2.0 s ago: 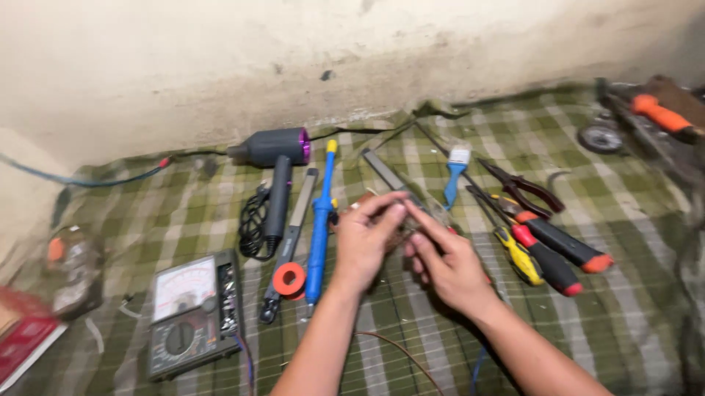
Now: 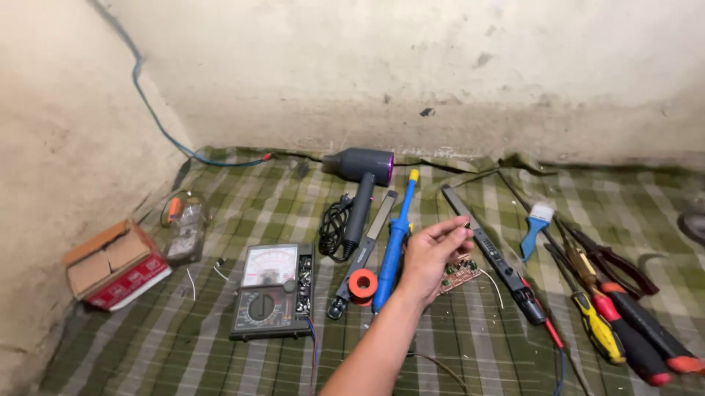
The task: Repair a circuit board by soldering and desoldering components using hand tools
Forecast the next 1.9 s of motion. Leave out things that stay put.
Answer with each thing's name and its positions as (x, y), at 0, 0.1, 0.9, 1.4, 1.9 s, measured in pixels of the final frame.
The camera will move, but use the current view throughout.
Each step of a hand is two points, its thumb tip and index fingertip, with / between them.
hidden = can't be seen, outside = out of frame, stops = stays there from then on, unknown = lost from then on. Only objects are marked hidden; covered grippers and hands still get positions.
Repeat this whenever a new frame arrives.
small dark electronic component: (467, 227) (480, 238) stops
left hand: (467, 234)/(470, 222) (473, 240)/(476, 226) (482, 247)/(488, 229) stops

